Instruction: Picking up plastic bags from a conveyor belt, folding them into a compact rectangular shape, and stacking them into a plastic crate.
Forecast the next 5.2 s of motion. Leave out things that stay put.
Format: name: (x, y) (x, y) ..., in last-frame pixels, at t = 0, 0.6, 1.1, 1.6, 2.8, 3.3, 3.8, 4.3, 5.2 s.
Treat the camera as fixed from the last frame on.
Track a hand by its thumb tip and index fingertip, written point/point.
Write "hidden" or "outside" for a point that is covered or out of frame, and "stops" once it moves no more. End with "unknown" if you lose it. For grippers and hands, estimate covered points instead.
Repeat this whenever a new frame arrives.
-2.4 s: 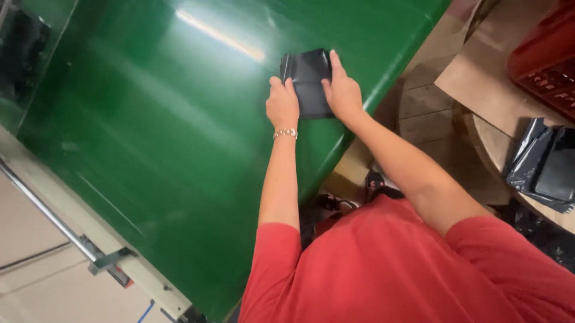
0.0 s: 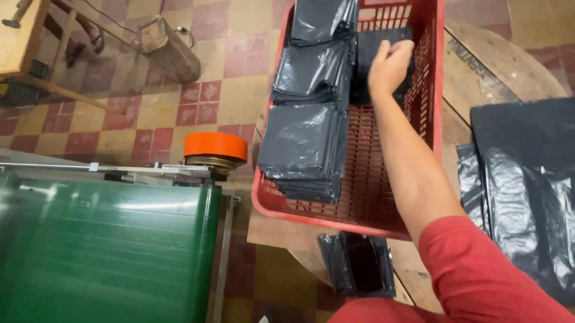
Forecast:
folded black plastic bag bundle: (379, 59) (373, 90) hidden hidden hidden hidden hidden hidden hidden
black plastic bag: hidden hidden hidden outside outside outside outside (117, 291) outside

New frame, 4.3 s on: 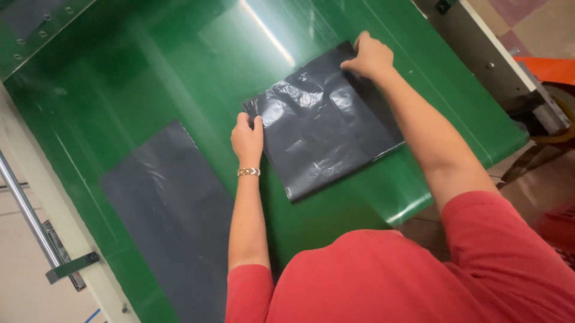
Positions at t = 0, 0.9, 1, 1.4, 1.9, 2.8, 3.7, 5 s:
black plastic bag: (323, 121) (325, 148) (328, 150) (346, 148) (331, 148) (357, 149) (344, 150) (344, 150)
black plastic bag: (175, 224) (175, 224) (175, 224) (175, 224) (175, 224) (175, 224) (207, 226) (205, 168)
left hand: (256, 118)/(251, 126) (247, 158)/(276, 146) (256, 161)/(274, 151) (330, 156)/(316, 137) (314, 199)/(303, 181) (330, 148)/(319, 155) outside/(216, 315) (110, 189)/(97, 192)
right hand: (342, 66)/(357, 45) (380, 139)/(376, 139) (383, 143)/(379, 144) (326, 166)/(321, 133) (347, 131)/(352, 100) (371, 155)/(365, 156) (288, 289)/(248, 293) (178, 140)/(174, 116)

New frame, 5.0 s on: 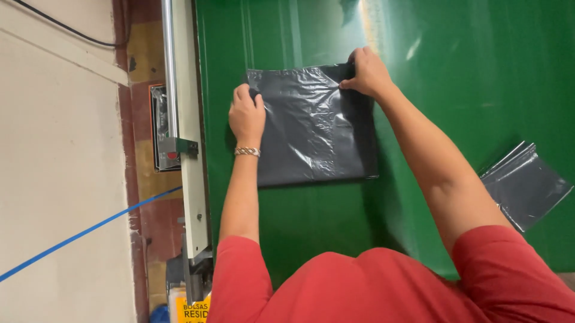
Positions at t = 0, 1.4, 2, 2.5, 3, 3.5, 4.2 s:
black plastic bag: (312, 126) (306, 150) (331, 194) (330, 160) (397, 171) (511, 178) (507, 177)
left hand: (259, 96)/(249, 92) (294, 174)/(274, 141) (320, 219)/(317, 218) (315, 160)/(303, 164) (399, 193)/(388, 184) (514, 165)/(494, 165) (509, 165)/(505, 150)
right hand: (341, 87)/(353, 61) (317, 155)/(330, 121) (317, 228)/(309, 220) (341, 166)/(337, 165) (404, 197)/(421, 181) (533, 197)/outside (524, 199)/outside

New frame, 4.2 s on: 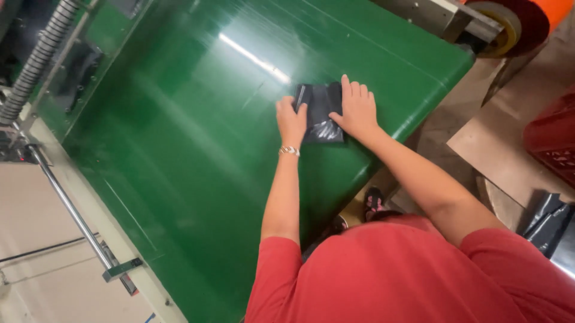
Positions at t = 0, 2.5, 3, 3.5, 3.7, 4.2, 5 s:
black plastic bag: (321, 113) outside hidden hidden hidden hidden hidden
black plastic bag: (321, 111) outside hidden hidden hidden hidden hidden
right hand: (332, 119)/(344, 79) outside outside unknown

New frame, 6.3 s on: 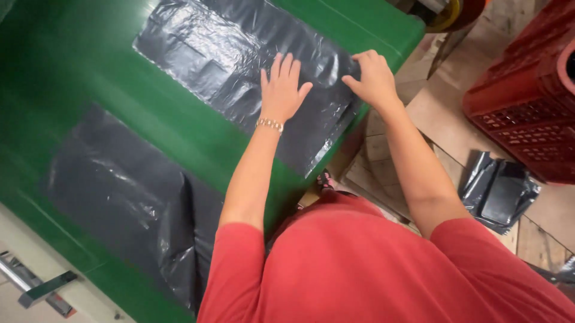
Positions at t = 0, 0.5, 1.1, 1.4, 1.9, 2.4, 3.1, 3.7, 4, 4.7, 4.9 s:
black plastic bag: (247, 67) (249, 65) (232, 74) (210, 65) (220, 43) (205, 36) (221, 63) (236, 66) (238, 75) (260, 78) (278, 76)
left hand: (310, 86)/(297, 65) (319, 124)/(306, 92) (296, 162)/(293, 147) (289, 179)/(282, 178) (180, 69)/(180, 76) (209, 68)/(195, 63) (165, 103)/(204, 91) (228, 98)/(211, 88) (256, 91)/(232, 75) (273, 122)/(269, 123) (244, 80)/(270, 97)
right hand: (345, 78)/(354, 59) (331, 77)/(349, 61) (333, 47)/(326, 23) (361, 88)/(336, 78) (256, 19)/(271, 16) (245, 35)/(258, 3) (273, 38)/(265, 34) (284, 48)/(268, 44) (238, 92)/(227, 63) (277, 131)/(267, 123) (306, 113)/(306, 119)

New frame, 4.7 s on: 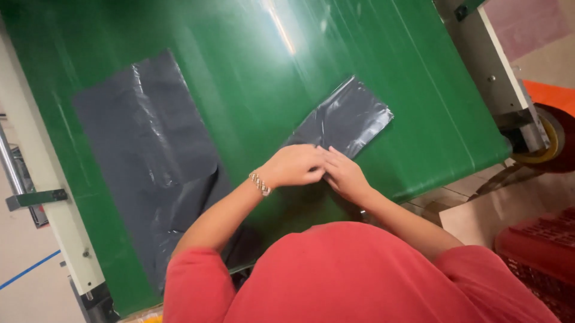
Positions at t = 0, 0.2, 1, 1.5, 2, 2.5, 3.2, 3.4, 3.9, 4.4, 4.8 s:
black plastic bag: (337, 127) (350, 128) (352, 121) stops
black plastic bag: (153, 166) (153, 166) (153, 166) (177, 184) (162, 203) (164, 188) (155, 182) (167, 183) (167, 190) (185, 163) (198, 160)
left hand: (323, 169)/(318, 165) (317, 114)/(329, 138) (189, 194)/(165, 197) (165, 223)/(160, 231) (177, 267)/(170, 265) (214, 232)/(193, 212) (189, 277)/(174, 262) (149, 290)/(152, 280) (111, 246)/(106, 247) (104, 161)/(103, 165) (111, 170)/(96, 168)
right hand: (320, 174)/(316, 162) (352, 168)/(349, 173) (332, 179)/(332, 174) (234, 210)/(242, 190) (225, 243)/(219, 218) (236, 209)/(251, 196) (217, 234)/(208, 214) (233, 231)/(227, 221) (253, 197)/(240, 184) (187, 111)/(187, 97) (186, 113)/(191, 100)

